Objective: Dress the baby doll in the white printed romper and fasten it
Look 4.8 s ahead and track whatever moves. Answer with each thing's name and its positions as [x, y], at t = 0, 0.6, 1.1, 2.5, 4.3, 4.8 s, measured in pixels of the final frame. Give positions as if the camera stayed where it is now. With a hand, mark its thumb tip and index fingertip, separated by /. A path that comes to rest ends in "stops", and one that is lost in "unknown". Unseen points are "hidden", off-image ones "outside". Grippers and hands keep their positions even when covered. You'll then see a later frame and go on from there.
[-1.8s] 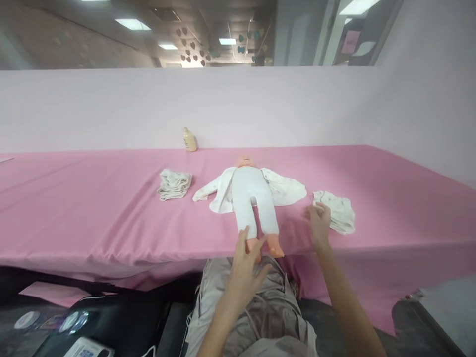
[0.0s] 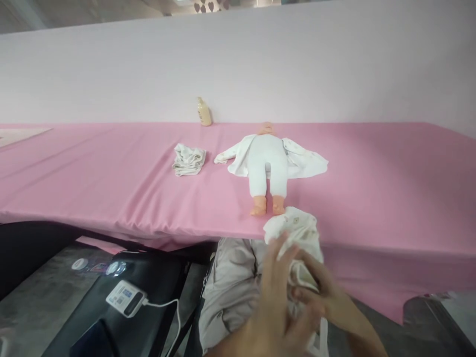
white printed romper: [295, 243] [285, 281] [311, 277] [283, 294] [284, 330] [288, 322]
left hand: [314, 305]/[297, 254] [249, 263]/[257, 247] [317, 319]/[307, 295] [286, 301]/[275, 282] [278, 336]/[271, 315] [269, 319]/[271, 298]
right hand: [295, 273]/[291, 253] [318, 263]/[313, 256] [311, 225]/[315, 231] [294, 263]/[292, 261] unknown

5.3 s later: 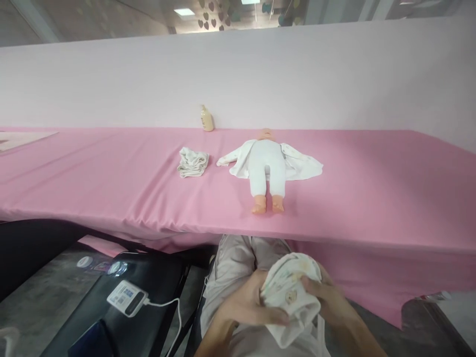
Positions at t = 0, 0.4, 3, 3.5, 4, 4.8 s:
white printed romper: [292, 296] [282, 287] [252, 207] [253, 212] [254, 211] [254, 204]
left hand: [284, 306]/[286, 292] [265, 289]/[274, 278] unknown
right hand: [296, 285]/[281, 277] [286, 325]/[281, 302] [240, 171]/[240, 162] [257, 193]/[244, 186] [264, 176]/[260, 175] [258, 170]/[260, 169]

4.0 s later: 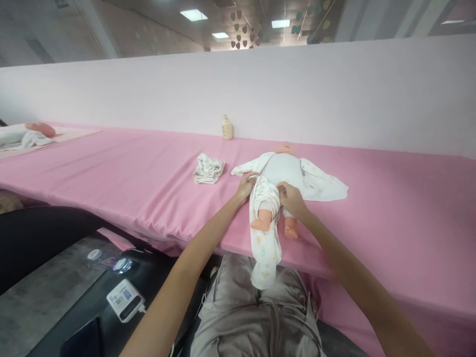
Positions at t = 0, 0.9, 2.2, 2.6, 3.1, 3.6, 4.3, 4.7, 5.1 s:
white printed romper: [266, 230] [266, 223] [273, 215] [277, 212] [274, 204] [274, 201] [274, 204] [273, 201] [274, 200]
left hand: [258, 179]/[258, 174] [271, 174]/[266, 176] [278, 183]/[278, 184] [280, 198]/[282, 192] [278, 195]/[280, 189] [280, 192]/[281, 187] [277, 190]/[280, 186] [278, 188]/[280, 185] [273, 199]/[279, 187]
right hand: [280, 192]/[276, 191] [275, 187]/[277, 184] [276, 191]/[275, 189] [283, 183]/[280, 183] [282, 184]/[277, 184] [282, 187]/[277, 182] [279, 199]/[274, 189] [282, 191]/[279, 185] [280, 201]/[276, 185]

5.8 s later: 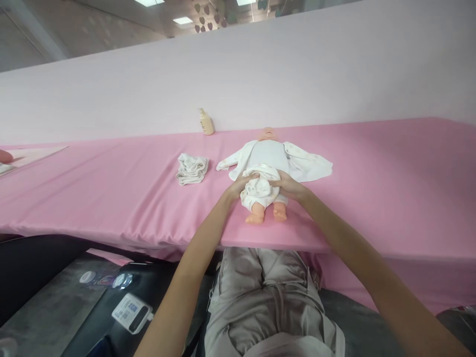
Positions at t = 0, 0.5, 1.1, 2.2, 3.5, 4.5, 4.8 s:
white printed romper: [260, 187] [262, 188] [262, 187] [262, 187] [271, 199] [264, 186] [276, 188]
left hand: [260, 177]/[262, 171] [260, 183]/[263, 171] [261, 188]/[266, 174] [260, 175]/[261, 177] [263, 189]/[271, 192] [258, 175]/[252, 177] [279, 186]/[283, 179]
right hand: [267, 186]/[262, 173] [269, 190]/[260, 174] [274, 184]/[263, 174] [288, 183]/[278, 167] [269, 180]/[269, 164] [275, 176]/[270, 168] [277, 175]/[275, 167]

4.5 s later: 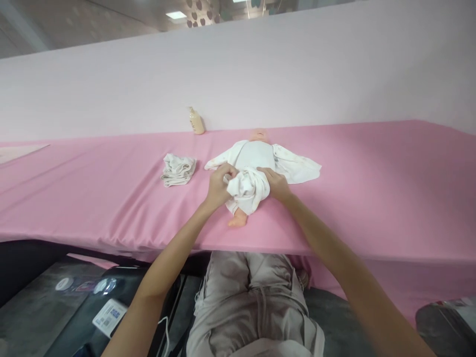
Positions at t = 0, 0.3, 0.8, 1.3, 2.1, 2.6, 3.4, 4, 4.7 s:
white printed romper: [248, 189] [259, 192] [262, 185] [257, 189] [262, 183] [260, 189] [267, 198] [265, 202] [262, 196]
left hand: [240, 178]/[234, 180] [260, 190]/[265, 183] [260, 183]/[257, 163] [253, 182]/[243, 168] [250, 179]/[245, 180] [292, 225]/[289, 216] [259, 177]/[253, 187] [258, 187]/[259, 186] [252, 175]/[252, 180]

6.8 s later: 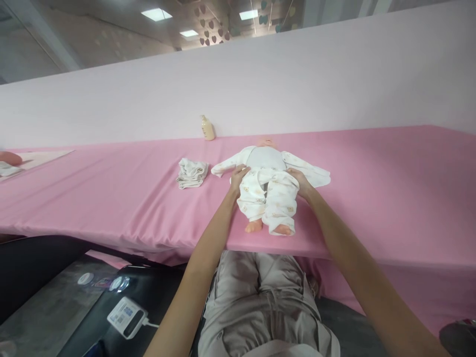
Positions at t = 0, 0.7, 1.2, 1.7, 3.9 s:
white printed romper: [269, 197] [268, 196] [277, 188] [271, 198] [263, 206]
baby doll in white top: [266, 166] [265, 165] [264, 164] [265, 166] [255, 174]
left hand: [249, 166]/[250, 175] [250, 167]/[244, 176] [244, 160]/[255, 165] [247, 166]/[247, 166] [241, 168]/[236, 172]

